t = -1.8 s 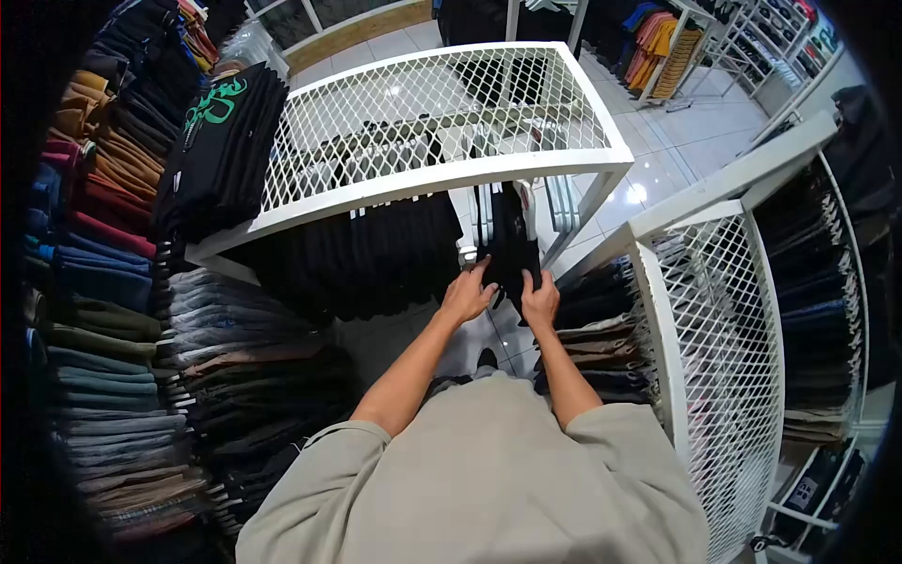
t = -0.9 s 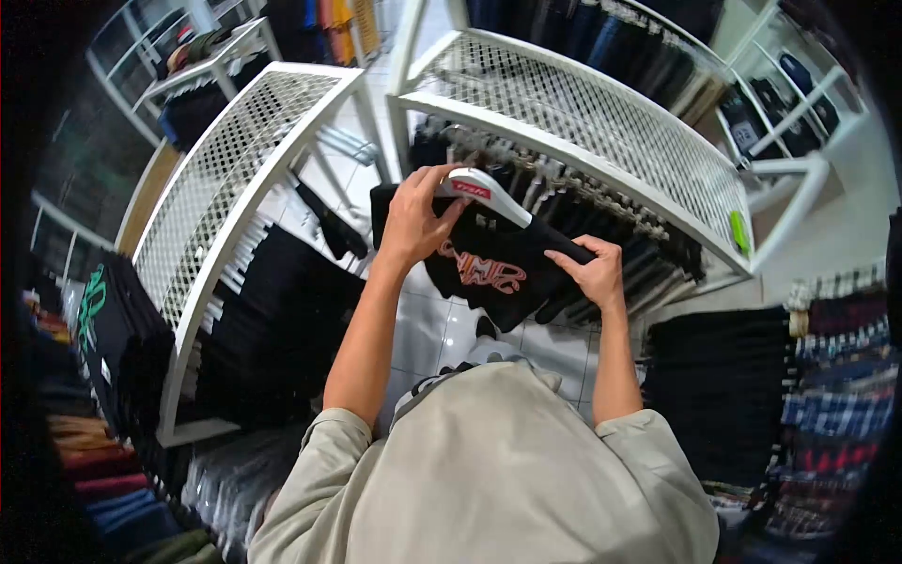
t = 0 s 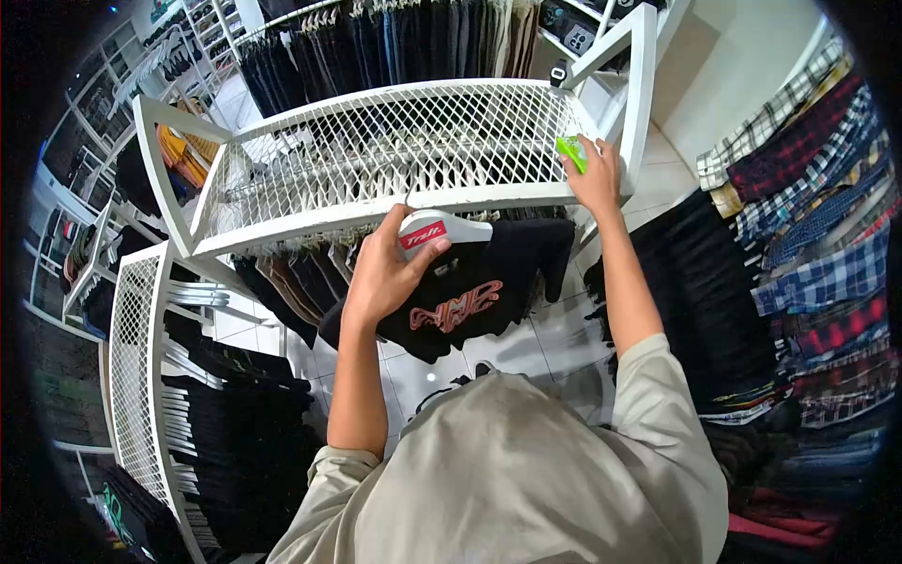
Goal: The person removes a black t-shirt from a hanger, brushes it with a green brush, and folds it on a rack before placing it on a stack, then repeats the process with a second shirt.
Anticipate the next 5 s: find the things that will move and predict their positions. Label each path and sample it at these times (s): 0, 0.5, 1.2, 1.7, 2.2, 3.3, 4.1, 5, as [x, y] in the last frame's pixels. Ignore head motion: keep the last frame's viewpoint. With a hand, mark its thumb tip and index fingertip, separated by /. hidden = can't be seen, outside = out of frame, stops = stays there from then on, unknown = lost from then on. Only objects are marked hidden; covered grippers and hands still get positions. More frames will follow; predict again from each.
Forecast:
black t-shirt with pink and yellow lettering: [458, 299] [415, 317] [383, 399] [373, 400] [369, 391] [358, 388] [330, 362] [334, 355]
white hanger with red label: [427, 233] [371, 259] [349, 330] [346, 340] [337, 354] [339, 385] [356, 400] [357, 388]
green brush: [571, 154] [493, 240] [453, 345] [424, 359] [435, 359] [419, 353] [516, 284] [504, 304]
left hand: [446, 243]/[420, 222] [390, 261]/[370, 247] [365, 341]/[355, 324] [360, 352]/[350, 339] [355, 367]/[353, 351] [330, 390]/[339, 363] [338, 393]/[361, 389] [340, 387]/[361, 378]
right hand: [568, 155]/[580, 138] [473, 254]/[515, 204] [437, 357]/[461, 337] [407, 374]/[421, 351] [418, 373]/[445, 344] [405, 372]/[416, 331] [506, 291]/[521, 269] [492, 318]/[507, 286]

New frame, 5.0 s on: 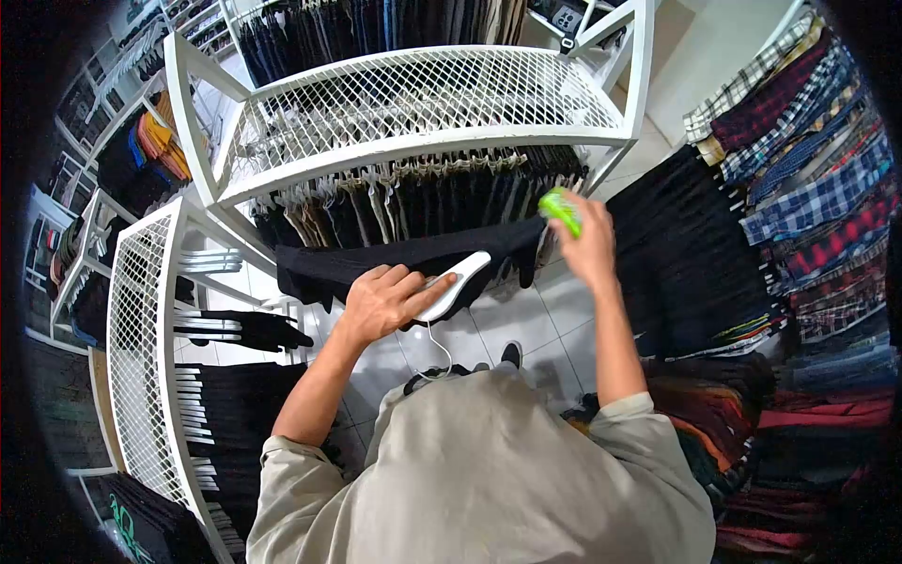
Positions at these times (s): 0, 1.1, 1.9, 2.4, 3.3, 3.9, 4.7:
black t-shirt with pink and yellow lettering: [420, 258] [450, 289] [455, 301] [440, 288] [466, 321] [533, 317] [472, 281]
white hanger with red label: [445, 290] [422, 272] [394, 242] [395, 245] [455, 268] [581, 212] [442, 209]
green brush: [561, 213] [588, 221] [559, 219] [552, 227] [614, 248] [608, 291] [637, 233]
left hand: [421, 296]/[455, 274] [420, 289]/[432, 251] [408, 240]/[401, 267] [412, 242]/[411, 264] [478, 298]/[469, 278] [587, 243]/[567, 202] [446, 204]/[452, 225]
right hand: [554, 223]/[566, 194] [574, 225]/[608, 202] [537, 227]/[582, 201] [536, 235]/[573, 200] [614, 246]/[624, 222] [570, 314]/[604, 262] [625, 226]/[664, 218]

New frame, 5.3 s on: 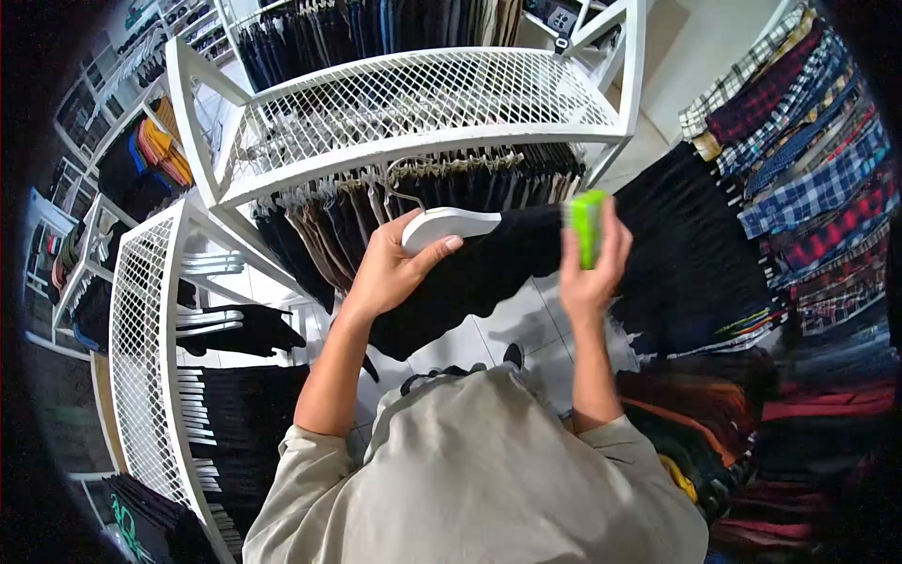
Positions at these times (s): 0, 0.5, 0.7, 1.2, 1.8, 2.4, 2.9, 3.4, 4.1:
black t-shirt with pink and yellow lettering: [458, 282] [460, 281] [462, 286] [467, 286] [498, 261] [441, 255] [440, 246] [467, 244] [418, 297]
white hanger with red label: [438, 226] [436, 241] [451, 249] [457, 255] [458, 270] [465, 282] [467, 274] [432, 228] [394, 254]
green brush: [585, 227] [582, 224] [556, 215] [577, 204] [609, 209] [583, 208] [558, 208] [590, 124] [579, 108]
left hand: [457, 241]/[449, 232] [448, 256]/[448, 238] [451, 262]/[465, 232] [439, 271]/[470, 231] [428, 287]/[470, 246] [437, 287]/[472, 264] [440, 280]/[474, 258] [437, 241]/[445, 211] [415, 264]/[395, 252]
right hand: [568, 231]/[611, 198] [566, 227]/[600, 195] [546, 225]/[572, 189] [567, 212]/[588, 179] [602, 210]/[617, 192] [574, 215]/[589, 186] [548, 222]/[560, 188] [588, 129]/[600, 115] [481, 217]/[457, 193]

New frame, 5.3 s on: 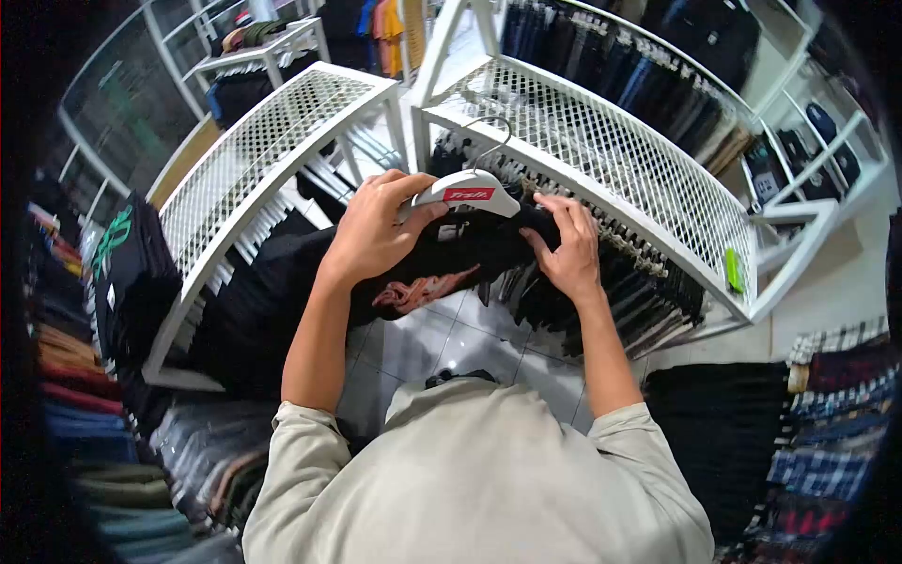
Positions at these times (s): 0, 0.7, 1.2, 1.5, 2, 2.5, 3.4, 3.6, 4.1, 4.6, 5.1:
black t-shirt with pink and yellow lettering: [430, 283] [565, 271] [631, 174] [617, 156] [605, 175] [605, 176] [607, 171] [607, 169] [610, 168] [604, 179] [620, 160]
white hanger with red label: [469, 193] [646, 206] [695, 62] [668, 59] [642, 103] [636, 118] hidden hidden hidden hidden hidden
left hand: [436, 211]/[430, 188] [525, 189]/[518, 165] [614, 31]/[593, 22] [616, 41]/[597, 35] [607, 84]/[593, 77] [601, 74]/[591, 81] [604, 68]/[594, 72] [605, 62]/[596, 66] [616, 96]/[612, 88] [627, 180]/[625, 156] [614, 169]/[608, 156]
right hand: [528, 229]/[541, 197] [668, 289]/[687, 294] [754, 137]/[763, 142] [703, 100]/[714, 111] [646, 86]/[653, 90] [633, 95]/[631, 93] [639, 107]/[636, 105] [635, 118]/[629, 116] [683, 159]/[689, 160] [701, 183]/[702, 190] [695, 162]/[701, 163]

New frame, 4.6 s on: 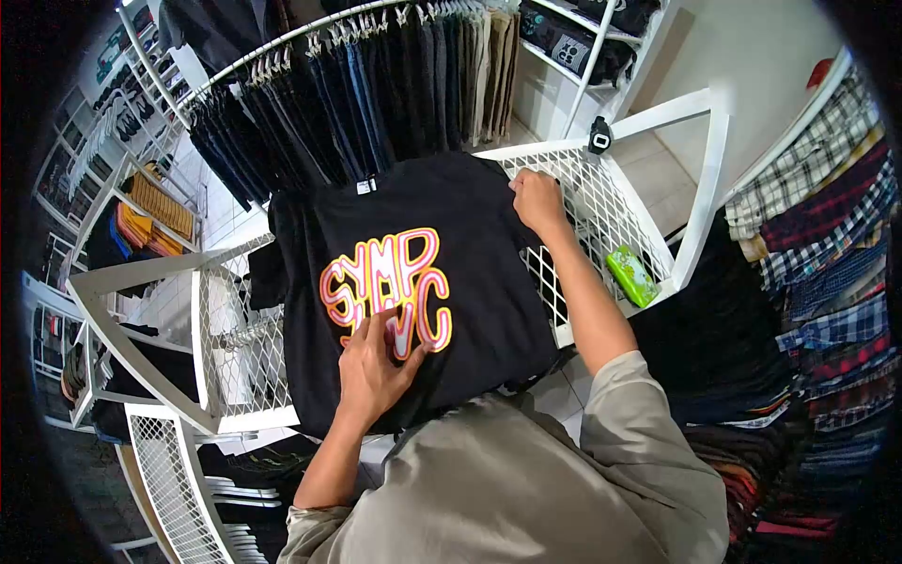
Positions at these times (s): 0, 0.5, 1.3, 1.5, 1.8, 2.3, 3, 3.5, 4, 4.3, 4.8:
black t-shirt with pink and yellow lettering: [402, 286] [399, 299] [408, 329] [407, 337] [407, 341] [408, 342] [397, 294] [395, 293] [395, 305] stops
white hanger with red label: hidden hidden hidden hidden hidden hidden [389, 396] [410, 405] [431, 413] [412, 405] [338, 472]
left hand: [423, 348]/[393, 311] [397, 357]/[377, 340] [425, 463]/[418, 474] [414, 477]/[413, 496] [437, 492]/[411, 457] [332, 459]/[316, 440] [365, 424]/[368, 403] [364, 426]/[359, 406] [352, 435]/[335, 415] [405, 445]/[407, 439] [344, 495]/[347, 485]
right hand: [511, 183]/[517, 186] [484, 196]/[493, 182] [465, 473]/[461, 450] [476, 475]/[464, 464] [499, 487]/[493, 476] [502, 462]/[503, 460] [388, 406]/[411, 400] [499, 499]/[490, 461] [484, 476]/[482, 446] [464, 476]/[456, 447] [425, 484]/[417, 466]

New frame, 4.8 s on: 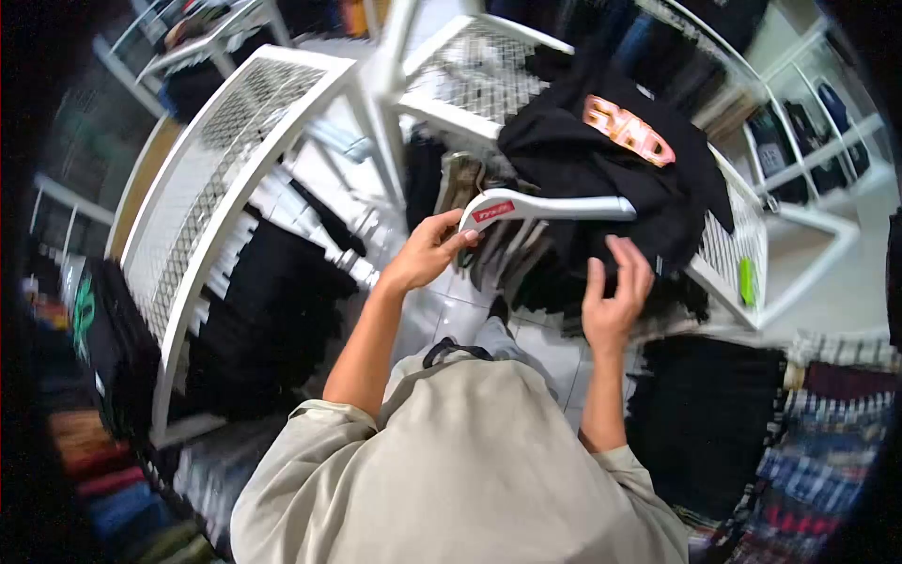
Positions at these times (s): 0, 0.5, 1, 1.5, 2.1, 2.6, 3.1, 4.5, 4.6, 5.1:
black t-shirt with pink and yellow lettering: [613, 162] [613, 162] [613, 162] [613, 162] [613, 162] [613, 162] [588, 176] [577, 247] [572, 258] [492, 270]
white hanger with red label: [496, 209] [328, 239] [267, 221] hidden hidden hidden hidden hidden hidden hidden
left hand: [475, 232]/[480, 230] [333, 257]/[310, 229] [293, 251]/[293, 241] [265, 222]/[289, 215] [327, 241]/[345, 233] [578, 129]/[575, 124] [595, 55]/[573, 40] [388, 115]/[355, 55] [365, 110]/[347, 84] [461, 57]/[492, 33]
right hand: [596, 261]/[613, 238] [422, 286]/[409, 270] [297, 241]/[298, 235] [282, 204]/[286, 210] [356, 238]/[366, 217] [655, 176]/[658, 166] [686, 117]/[688, 125] [837, 186]/[835, 174] [832, 216]/[832, 208] [595, 465]/[589, 455]

